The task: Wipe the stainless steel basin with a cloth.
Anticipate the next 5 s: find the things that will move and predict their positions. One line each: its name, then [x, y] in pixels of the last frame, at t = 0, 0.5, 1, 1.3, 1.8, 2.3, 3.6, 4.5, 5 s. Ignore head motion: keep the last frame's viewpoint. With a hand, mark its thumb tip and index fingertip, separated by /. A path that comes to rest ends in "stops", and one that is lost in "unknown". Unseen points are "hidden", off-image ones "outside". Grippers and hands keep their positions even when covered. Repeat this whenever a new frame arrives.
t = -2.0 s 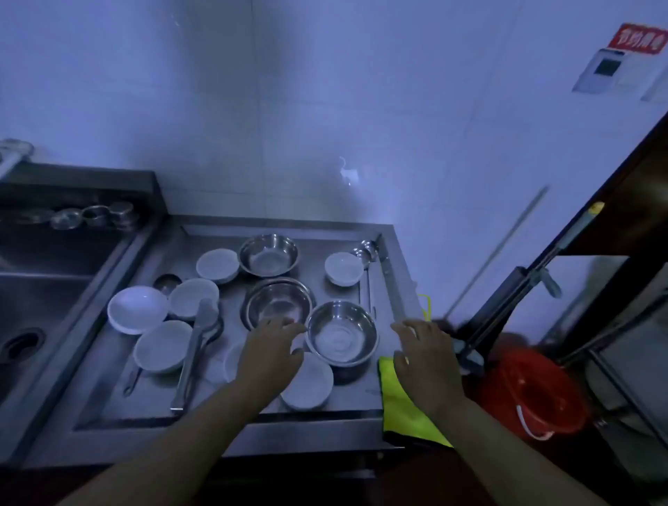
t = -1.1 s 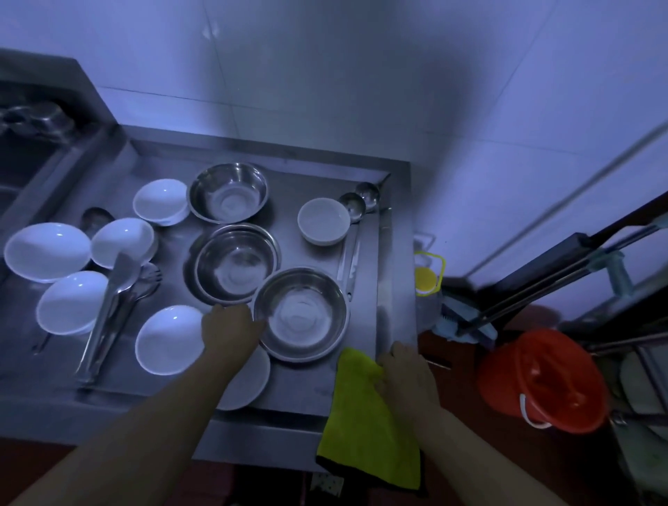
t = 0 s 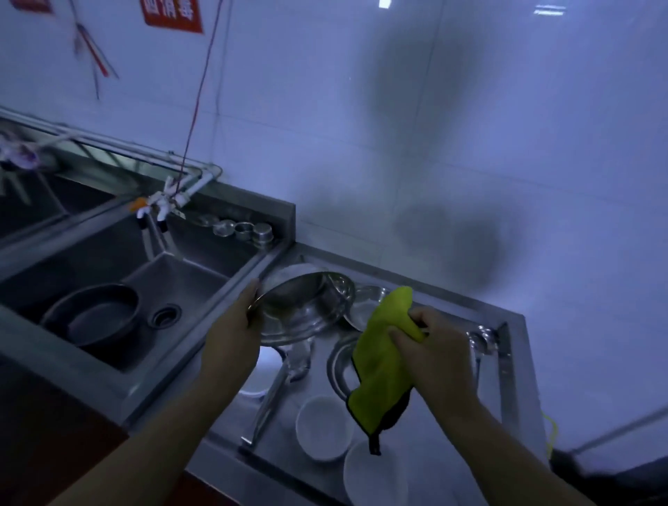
stainless steel basin: [301, 308] [254, 254] [268, 255] [271, 248] [271, 263] [298, 252] [326, 249] [306, 274] [310, 267]
yellow-green cloth: [383, 362] [248, 298] [276, 288] [303, 268] [315, 279] [316, 297] [334, 303] [341, 290] [326, 297]
left hand: [257, 306]/[257, 275] [205, 264]/[210, 253] [224, 273]/[234, 259] [223, 266]/[241, 240] [222, 260]/[238, 252] [254, 266]/[264, 249] [279, 267]/[294, 254] [262, 270]/[281, 261] [262, 240]/[284, 248]
right hand: [392, 329]/[400, 327] [227, 332]/[238, 288] [274, 303]/[264, 282] [289, 280]/[281, 272] [294, 294]/[285, 288] [286, 299]/[274, 284] [299, 293]/[292, 282] [316, 307]/[320, 293] [293, 306]/[266, 268]

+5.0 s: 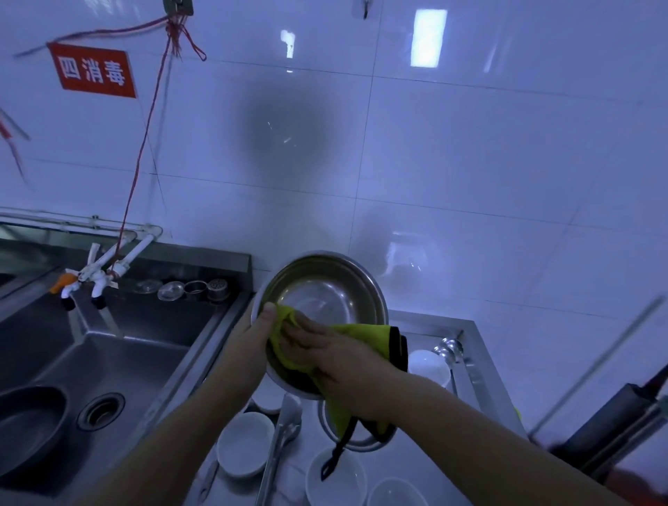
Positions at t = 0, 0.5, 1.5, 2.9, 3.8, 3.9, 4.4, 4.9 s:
stainless steel basin: [320, 318] [328, 357] [332, 324] [327, 320] [320, 301] [320, 302] [311, 299] [294, 302]
yellow-green cloth: [339, 344] [359, 312] [355, 350] [364, 295] [367, 305] [366, 295] [351, 298] [335, 278]
left hand: [274, 302]/[296, 305] [301, 326]/[316, 313] [286, 343]/[263, 289] [291, 283]/[315, 300] [277, 271]/[301, 279] [273, 273]/[301, 280] [266, 272]/[292, 278] [283, 274]/[315, 273]
right hand: [312, 361]/[277, 329] [341, 336]/[318, 321] [346, 360]/[331, 362] [356, 292]/[360, 270] [368, 282]/[366, 260] [360, 275]/[364, 251] [351, 295]/[344, 270] [296, 298]/[281, 272]

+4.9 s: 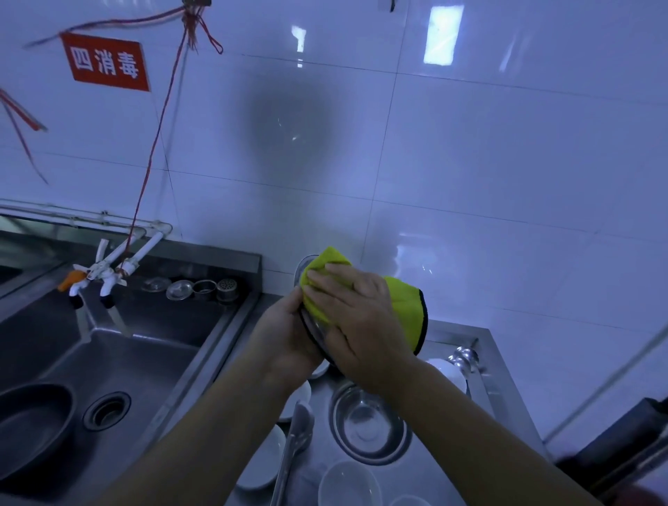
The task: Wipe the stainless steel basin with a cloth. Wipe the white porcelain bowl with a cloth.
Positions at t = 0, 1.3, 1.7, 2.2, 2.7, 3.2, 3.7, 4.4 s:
stainless steel basin: [316, 313] [385, 317] [451, 349] [521, 439] outside outside stops
yellow-green cloth: [365, 292] [446, 348] [488, 316] [621, 427] outside [636, 470] [593, 472] [407, 452]
white porcelain bowl: [409, 501] [409, 501] [409, 501] [409, 501] [409, 501] [409, 501] outside [296, 419]
left hand: [307, 284]/[340, 284] [348, 303]/[370, 300] [430, 321]/[442, 328] [520, 446]/[517, 449] outside outside outside [306, 437]/[276, 403]
right hand: [324, 313]/[307, 284] [456, 328]/[455, 294] [491, 306]/[471, 294] [604, 387]/[596, 368] [662, 432]/[654, 414] [619, 421]/[617, 409] [573, 419]/[568, 407] [396, 410]/[396, 394]

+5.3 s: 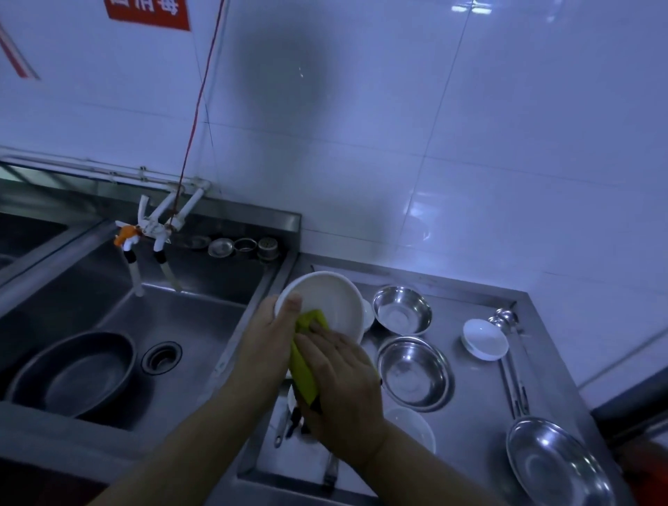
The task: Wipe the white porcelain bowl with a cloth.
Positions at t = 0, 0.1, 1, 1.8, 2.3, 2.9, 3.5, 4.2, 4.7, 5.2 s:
yellow-green cloth: [305, 355] [306, 355] [364, 303] [360, 317] [375, 323] [379, 315] [386, 350] [437, 363] [417, 280] [444, 287]
white porcelain bowl: [322, 310] [324, 308] [369, 270] [368, 275] [374, 290] [367, 318] [363, 334] [378, 345] [388, 302] [398, 283]
left hand: [293, 291]/[304, 298] [297, 287]/[309, 285] [357, 268]/[361, 241] [347, 273]/[349, 245] [364, 298]/[365, 264] [357, 296]/[369, 271] [362, 297]/[376, 288] [353, 354]/[356, 358] [404, 317]/[413, 307] [375, 288]/[390, 276]
right hand: [293, 370]/[296, 331] [304, 359]/[300, 333] [357, 307]/[352, 297] [353, 314]/[347, 301] [371, 324]/[365, 319] [381, 336]/[373, 311] [383, 355]/[378, 357] [429, 335]/[434, 293] [412, 299]/[396, 279] [440, 268]/[446, 240]

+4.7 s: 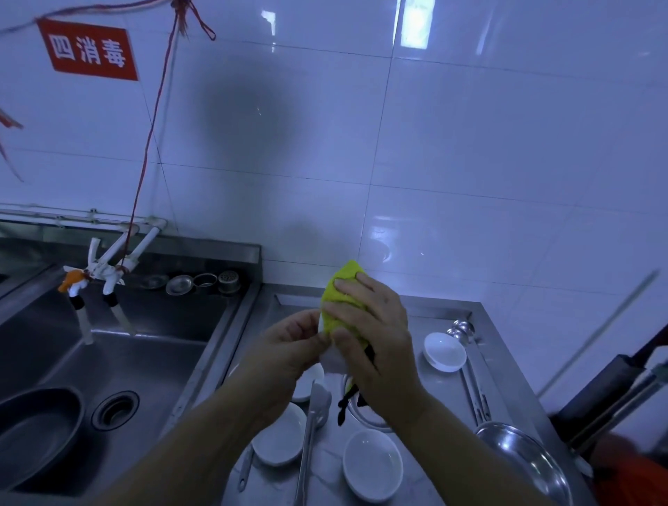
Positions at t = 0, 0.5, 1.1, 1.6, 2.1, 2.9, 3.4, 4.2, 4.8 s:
yellow-green cloth: [342, 297] [369, 302] [365, 316] [331, 278] [341, 282] [373, 310] [351, 343] [359, 364] [382, 383]
white porcelain bowl: [326, 321] [332, 303] [332, 293] [311, 271] [310, 278] [337, 309] [321, 302] [336, 334] [351, 384]
left hand: [335, 333]/[346, 323] [307, 309]/[322, 297] [313, 297]/[324, 287] [316, 282]/[327, 273] [309, 291]/[328, 285] [319, 315]/[335, 314] [319, 353]/[331, 344] [298, 312]/[316, 317] [343, 355]/[346, 358]
right hand: [337, 315]/[326, 299] [364, 285]/[366, 259] [361, 294]/[352, 277] [337, 293]/[322, 268] [331, 301]/[318, 278] [377, 282]/[352, 254] [342, 349]/[340, 332] [331, 378]/[325, 371] [372, 402]/[369, 402]

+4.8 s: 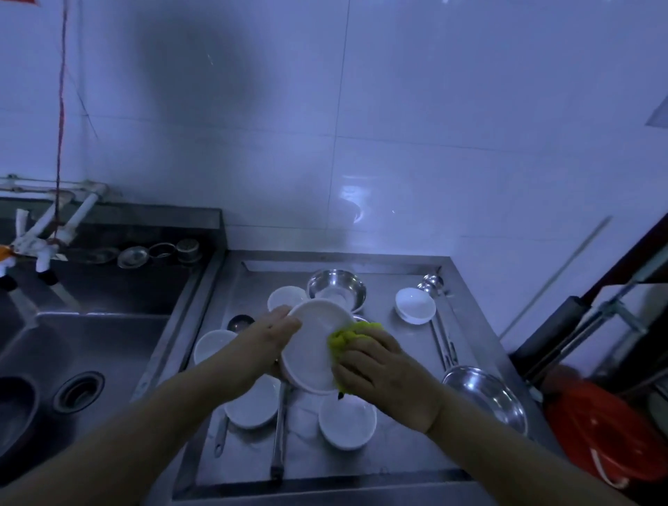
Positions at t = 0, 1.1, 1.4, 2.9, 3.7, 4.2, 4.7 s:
yellow-green cloth: [351, 341] [525, 339] [516, 324] [353, 344] [171, 345] [187, 340] [204, 351]
white porcelain bowl: [318, 345] [425, 344] [429, 343] [424, 347] stops
white porcelain bowl: [348, 419] [348, 419] [348, 419] [236, 385] [157, 335] [189, 294] [217, 292]
left hand: [307, 317]/[313, 319] [408, 344]/[405, 350] [415, 349]/[413, 351] [247, 413]/[225, 385] [117, 334]/[129, 338] [146, 286]/[152, 267] [177, 270]/[190, 257]
right hand: [341, 361]/[339, 361] [525, 320]/[538, 303] [512, 308]/[523, 293] [336, 313]/[346, 297] [134, 386]/[164, 349] [137, 381]/[158, 331] [179, 378]/[188, 321]

